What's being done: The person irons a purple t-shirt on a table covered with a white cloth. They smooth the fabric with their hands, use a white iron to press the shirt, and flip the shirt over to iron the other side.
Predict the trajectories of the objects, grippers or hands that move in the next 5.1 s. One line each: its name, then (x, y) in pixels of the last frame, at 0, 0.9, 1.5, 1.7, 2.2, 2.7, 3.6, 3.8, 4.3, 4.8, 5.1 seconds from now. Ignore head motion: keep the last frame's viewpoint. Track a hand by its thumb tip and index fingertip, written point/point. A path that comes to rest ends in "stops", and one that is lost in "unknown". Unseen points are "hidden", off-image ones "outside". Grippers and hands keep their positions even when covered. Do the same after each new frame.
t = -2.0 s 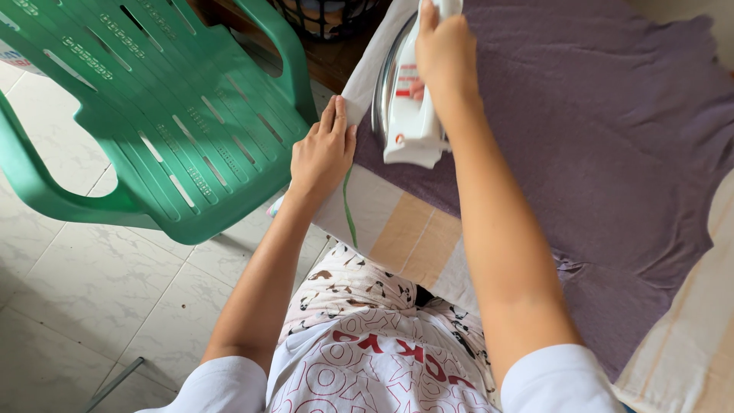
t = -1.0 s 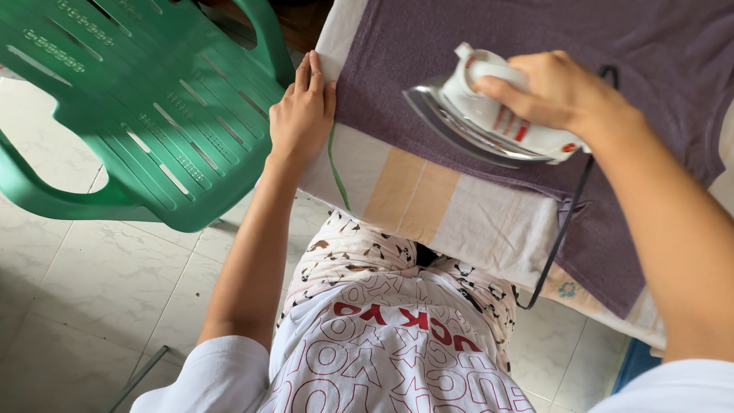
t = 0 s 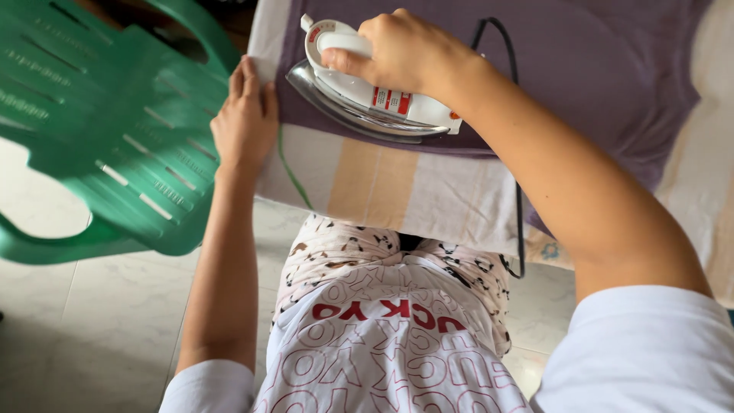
white clothes iron: (373, 89) (636, 102) (634, 58) (589, 34) (624, 55) outside outside outside outside outside outside
left hand: (269, 85)/(245, 57) (432, 60)/(422, 28) (466, 60)/(449, 23) (467, 59)/(448, 23) (470, 61)/(452, 24) (552, 93)/(550, 54) (561, 100)/(558, 61) (561, 99)/(557, 60) (558, 102)/(558, 63) (573, 228)/(590, 198) (560, 218)/(576, 202)
right hand: (329, 60)/(369, 65) (611, 66)/(627, 76) (613, 16)/(632, 40) outside/(589, 5) outside/(614, 34) outside/(721, 168) outside outside outside outside outside

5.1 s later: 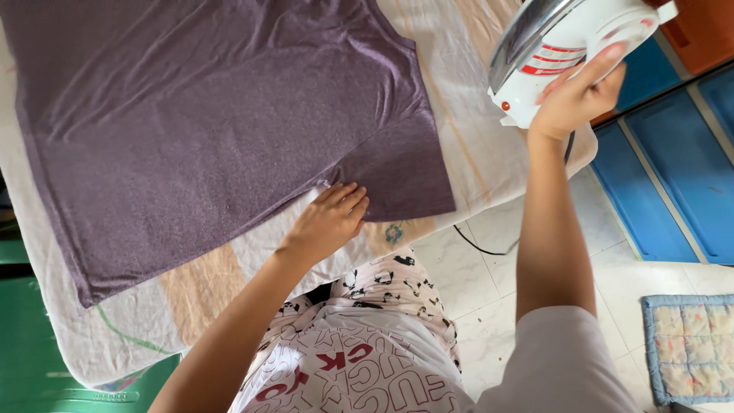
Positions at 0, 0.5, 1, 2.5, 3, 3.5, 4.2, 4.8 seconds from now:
white clothes iron: (564, 55) (565, 64) (510, 96) stops
purple t-shirt: (224, 120) (224, 124) (213, 127) (187, 1) (243, 156) (251, 182) (243, 193) (249, 179)
left hand: (360, 219)/(363, 198) (349, 203)/(357, 198) (355, 184)/(355, 172) outside (14, 256)/(34, 249) (55, 286)/(65, 288) (46, 301)/(48, 316) (43, 218)/(18, 221)
right hand: (620, 54)/(583, 69) (595, 106)/(580, 80) (476, 143)/(474, 144) outside (454, 99)/(462, 98) (462, 136)/(464, 146) (461, 178)/(473, 181) (400, 91)/(411, 84)

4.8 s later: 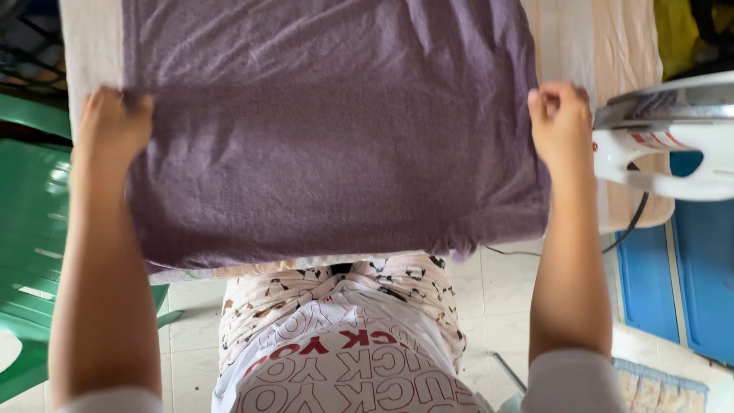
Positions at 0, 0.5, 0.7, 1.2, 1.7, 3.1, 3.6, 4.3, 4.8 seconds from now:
purple t-shirt: (338, 132) (344, 112) (339, 112) (318, 106) (332, 87) (361, 90) (334, 78) stops
left hand: (142, 101)/(116, 97) outside outside outside outside outside (458, 1)/outside outside outside
right hand: (534, 97)/(546, 93) outside outside outside outside outside outside outside outside

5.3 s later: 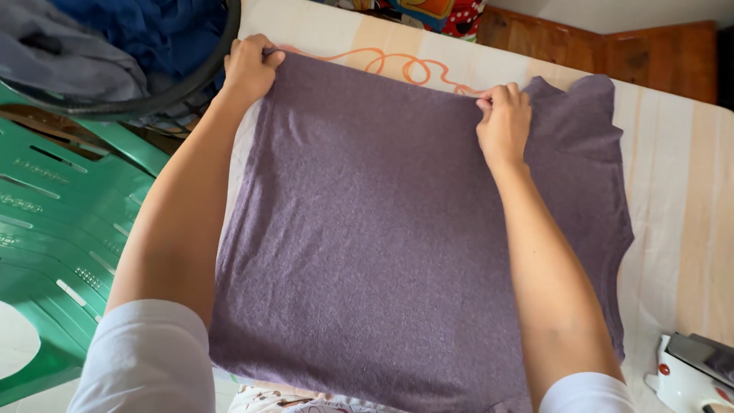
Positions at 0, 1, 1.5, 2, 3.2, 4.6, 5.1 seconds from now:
white clothes iron: (696, 375) (696, 375) (696, 375) (696, 375) (696, 375) (643, 338) (626, 326)
purple t-shirt: (401, 235) (418, 234) (417, 244) (426, 257) stops
left hand: (281, 55)/(275, 52) (292, 82)/(272, 82) (271, 149)/(257, 148) (403, 183)/(404, 151) (514, 279)/(505, 236) (507, 277)/(497, 234) (499, 249)/(489, 209)
right hand: (480, 102)/(483, 101) (416, 128)/(434, 96) (416, 129)/(433, 97) (420, 180)/(426, 151) (612, 324)/(633, 310) (680, 314)/(681, 347) (667, 283)/(659, 314)

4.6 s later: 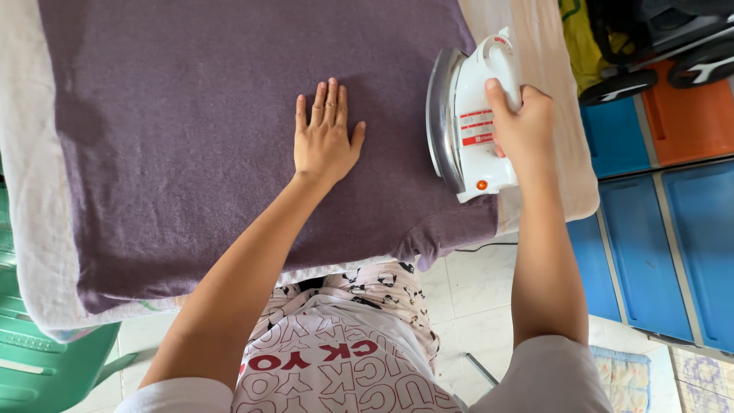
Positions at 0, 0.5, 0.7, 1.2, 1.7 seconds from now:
white clothes iron: (473, 120) (470, 124) (468, 101) (470, 75) (472, 107)
left hand: (362, 124)/(340, 86) (346, 100)/(323, 63) (344, 100)/(319, 63) stops
right hand: (489, 82)/(500, 114) (481, 63)/(487, 99) (480, 39)/(489, 76) (477, 5)/(492, 39) (481, 46)/(493, 82)

